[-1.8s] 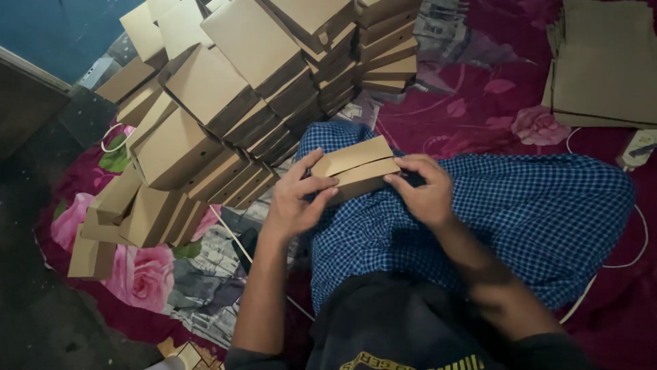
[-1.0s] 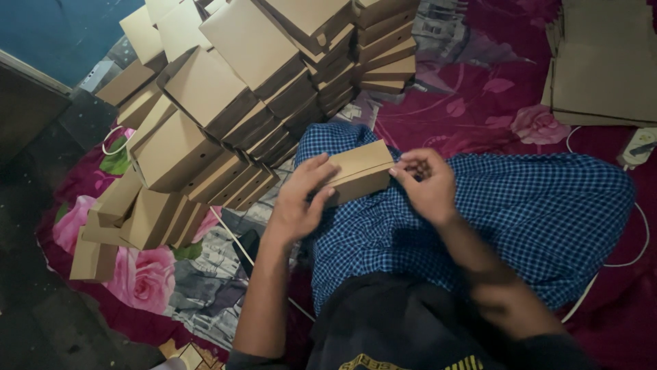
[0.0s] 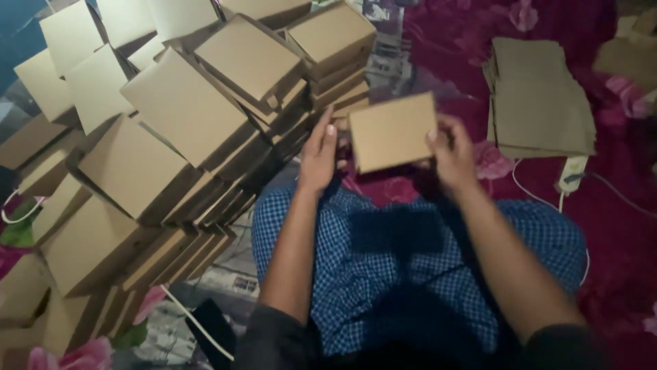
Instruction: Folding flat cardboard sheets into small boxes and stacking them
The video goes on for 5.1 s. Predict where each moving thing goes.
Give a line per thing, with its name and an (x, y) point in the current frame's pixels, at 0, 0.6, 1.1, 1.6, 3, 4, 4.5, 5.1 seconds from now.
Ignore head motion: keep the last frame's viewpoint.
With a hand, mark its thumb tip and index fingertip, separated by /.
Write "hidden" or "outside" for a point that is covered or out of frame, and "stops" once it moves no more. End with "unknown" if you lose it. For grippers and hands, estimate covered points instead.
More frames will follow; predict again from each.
small brown cardboard box: (393, 132) (332, 23) stops
brown cardboard box blank: (540, 99) (540, 99) (540, 99) (540, 99) (438, 144) (402, 198) (418, 243) (431, 269)
left hand: (328, 126)/(329, 108) (370, 175)/(370, 167) (370, 184)/(367, 169) (383, 182)/(378, 173) (398, 144)/(378, 153) (336, 218)/(390, 203) (366, 244)/(407, 183) (501, 275)/(507, 261)
right hand: (435, 130)/(440, 118) outside/(375, 8) (441, 26)/(443, 28) (495, 136)/(520, 136) (406, 186)/(415, 186) (451, 167)/(449, 113) (492, 208)/(502, 171) (517, 237)/(509, 230)

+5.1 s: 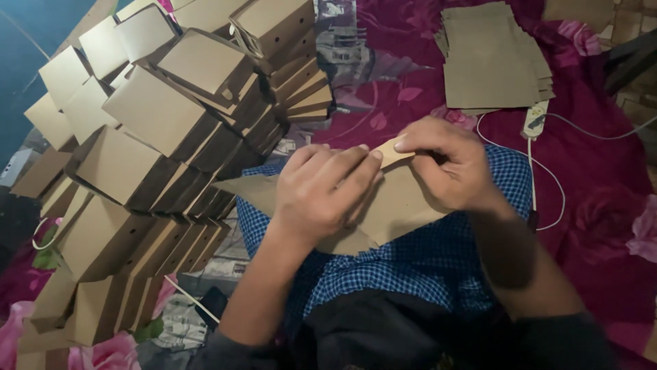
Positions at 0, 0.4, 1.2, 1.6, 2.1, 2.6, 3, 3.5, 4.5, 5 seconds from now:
brown cardboard box blank: (364, 200) (366, 202) (365, 167) (365, 177) (364, 179) (365, 187) (362, 186) (346, 181) (352, 183) (353, 184)
left hand: (379, 170)/(382, 159) (371, 176)/(374, 160) (303, 131)/(297, 92) (311, 156)/(306, 116) (295, 150)/(308, 153) (368, 194)/(379, 167) (351, 171)/(360, 167) (346, 173)/(337, 158) (356, 175)/(342, 167) (356, 178)/(331, 153)
right hand: (407, 149)/(395, 142) (398, 159)/(395, 162) (432, 129)/(440, 109) (430, 133)/(426, 112) (415, 147)/(415, 122) (390, 166)/(388, 146) (379, 166)/(377, 161) (373, 165)/(369, 161) (359, 171)/(365, 168) (358, 174)/(365, 167)

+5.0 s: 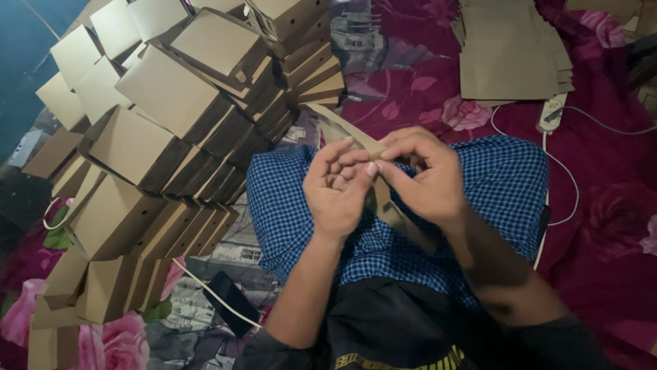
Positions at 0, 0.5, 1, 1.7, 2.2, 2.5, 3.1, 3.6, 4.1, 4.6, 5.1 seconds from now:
brown cardboard box blank: (370, 173) (379, 154) (367, 102) (361, 123) (353, 113) (337, 111) (339, 141) (349, 133) (360, 122) (359, 121) (383, 128)
left hand: (371, 167)/(347, 141) (413, 164)/(420, 170) (450, 177)/(454, 175) (367, 137)/(365, 127) (379, 144)/(368, 115) (378, 148)/(363, 120) (385, 139)/(371, 125) (392, 151)/(405, 129) (392, 158)/(389, 109) (387, 153)/(391, 122) (394, 173)/(402, 151)
right hand: (374, 162)/(382, 155) (426, 133)/(410, 110) (454, 110)/(450, 89) (391, 172)/(386, 149) (380, 166)/(390, 153) (380, 168)/(391, 146) (397, 159)/(399, 156) (399, 161)/(407, 162) (412, 161)/(414, 162) (408, 160)/(404, 143) (416, 148)/(424, 132)

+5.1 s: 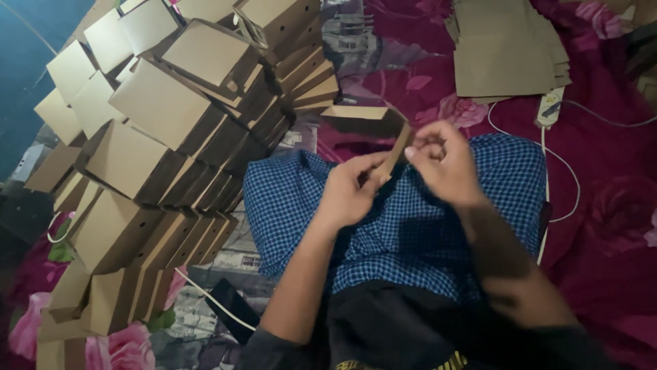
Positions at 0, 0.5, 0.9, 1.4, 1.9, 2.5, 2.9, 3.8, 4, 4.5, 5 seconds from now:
brown cardboard box blank: (375, 132) (348, 133) (347, 151) (346, 144) (347, 148) (354, 157) (350, 153) (354, 159) (354, 159) (353, 154) (351, 140)
left hand: (388, 176)/(395, 153) (394, 166)/(370, 141) (375, 154)/(365, 140) (364, 150)/(364, 150) (376, 154)/(376, 150) (366, 159)/(371, 150) (371, 163)/(369, 155) (377, 174)/(374, 164) (377, 173)/(374, 166) (364, 163)/(369, 161) (372, 175)/(362, 165)
right hand: (409, 150)/(417, 133) (411, 134)/(408, 128) (398, 144)/(397, 143) (404, 147)/(406, 133) (391, 156)/(397, 127) (386, 154)/(388, 147) (377, 175)/(387, 149) (383, 166)/(397, 145) (381, 165)/(395, 146) (384, 157)/(397, 143) (385, 152)/(390, 126)

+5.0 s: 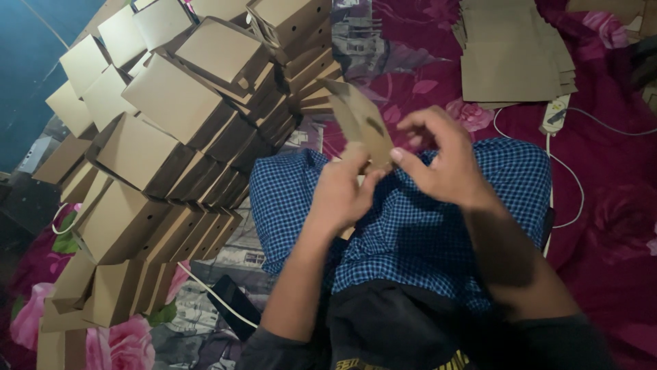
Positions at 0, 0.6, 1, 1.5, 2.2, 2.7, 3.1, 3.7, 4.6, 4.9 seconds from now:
brown cardboard box blank: (361, 139) (367, 159) (368, 159) (369, 153) (366, 152) (365, 149) (367, 150) (336, 122) (328, 152) (333, 132)
left hand: (381, 173)/(371, 164) (372, 152)/(372, 154) (376, 147)/(379, 149) (379, 151)/(384, 146) (384, 145)/(379, 152) (382, 154)/(379, 159) (377, 148)/(379, 148) (403, 168)/(405, 164) (340, 134)/(350, 126) (356, 141)/(359, 130)
right hand: (395, 151)/(401, 126) (397, 141)/(386, 141) (396, 152)/(386, 145) (385, 156)/(398, 136) (388, 154)/(401, 128) (388, 155)/(401, 129) (394, 146)/(407, 126) (401, 159)/(425, 97) (390, 159)/(371, 145) (375, 167)/(380, 151)

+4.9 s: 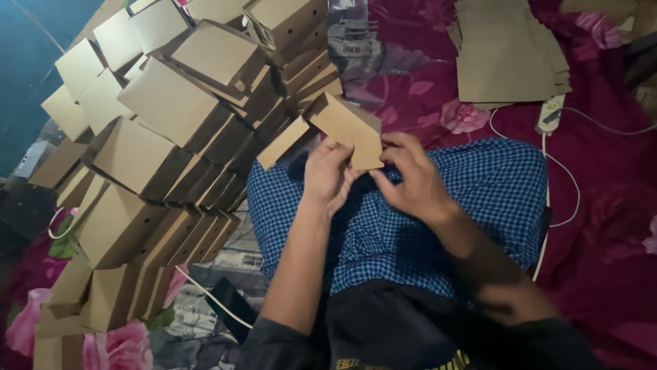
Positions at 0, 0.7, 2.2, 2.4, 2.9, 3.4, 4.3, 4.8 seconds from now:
brown cardboard box blank: (331, 134) (332, 138) (340, 148) (340, 147) (339, 146) (339, 146) (344, 127) (344, 130)
left hand: (354, 143)/(356, 132) (340, 139)/(348, 135) (376, 167)/(381, 149) (377, 168)/(383, 150) (377, 167)/(383, 157) (379, 167)/(384, 160) (379, 167)/(383, 151) (368, 145)/(368, 137)
right hand: (373, 168)/(378, 152) (389, 158)/(386, 156) (387, 152)/(393, 152) (383, 153)/(391, 152) (381, 153)/(385, 148) (383, 152)/(387, 143) (384, 143)/(397, 105) (391, 137)/(379, 136)

